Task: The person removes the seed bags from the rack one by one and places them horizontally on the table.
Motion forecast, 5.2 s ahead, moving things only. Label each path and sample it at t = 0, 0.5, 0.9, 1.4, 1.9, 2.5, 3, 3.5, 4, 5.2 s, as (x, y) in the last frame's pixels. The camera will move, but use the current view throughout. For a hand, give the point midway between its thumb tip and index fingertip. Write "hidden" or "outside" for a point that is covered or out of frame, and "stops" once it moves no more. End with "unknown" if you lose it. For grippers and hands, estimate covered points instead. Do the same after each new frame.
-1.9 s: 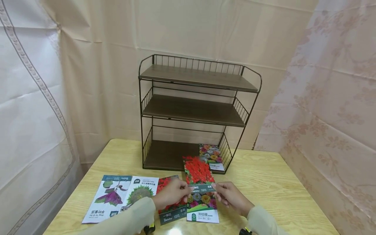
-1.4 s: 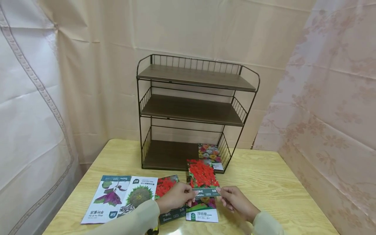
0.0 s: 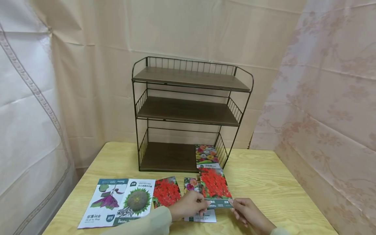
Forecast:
red flower seed packet: (215, 187) (222, 189) (226, 191) (230, 195) (231, 197) (229, 198) (230, 199) stops
left hand: (208, 207) (214, 209) (219, 211) (223, 216) (224, 217) (222, 218) (221, 218) (220, 216) (216, 205) (196, 173)
right hand: (231, 206) (238, 211) (242, 212) (246, 215) (248, 216) (245, 217) (245, 218) (249, 219) (251, 210) (220, 175)

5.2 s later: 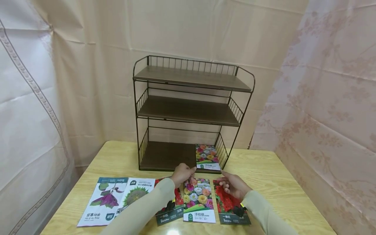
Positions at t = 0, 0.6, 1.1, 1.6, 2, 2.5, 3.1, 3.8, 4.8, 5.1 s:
multicolored flower seed packet: (207, 157) (208, 156) (207, 157) (206, 158) (204, 160) (205, 161) (205, 163) (207, 168) (213, 177) (216, 180)
left hand: (196, 173) (197, 171) (197, 170) (198, 170) (198, 171) (198, 173) (199, 175) (202, 183) (207, 195) (210, 199)
right hand: (220, 175) (216, 168) (215, 169) (216, 171) (214, 172) (215, 172) (217, 175) (221, 181) (229, 192) (231, 195)

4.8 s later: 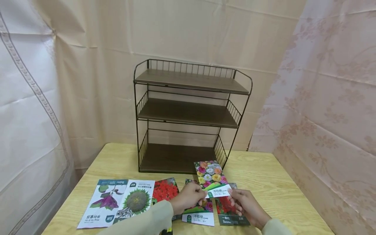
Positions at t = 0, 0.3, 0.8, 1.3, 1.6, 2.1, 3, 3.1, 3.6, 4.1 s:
multicolored flower seed packet: (213, 178) (215, 181) (219, 185) (223, 186) (228, 188) (238, 188) (254, 190) (256, 191) (262, 197) (264, 201)
left hand: (207, 196) (209, 200) (212, 204) (217, 206) (221, 208) (231, 208) (247, 210) (249, 210) (255, 215) (257, 218)
right hand: (228, 193) (231, 196) (234, 202) (240, 205) (244, 206) (254, 208) (271, 211) (273, 211) (279, 215) (281, 221)

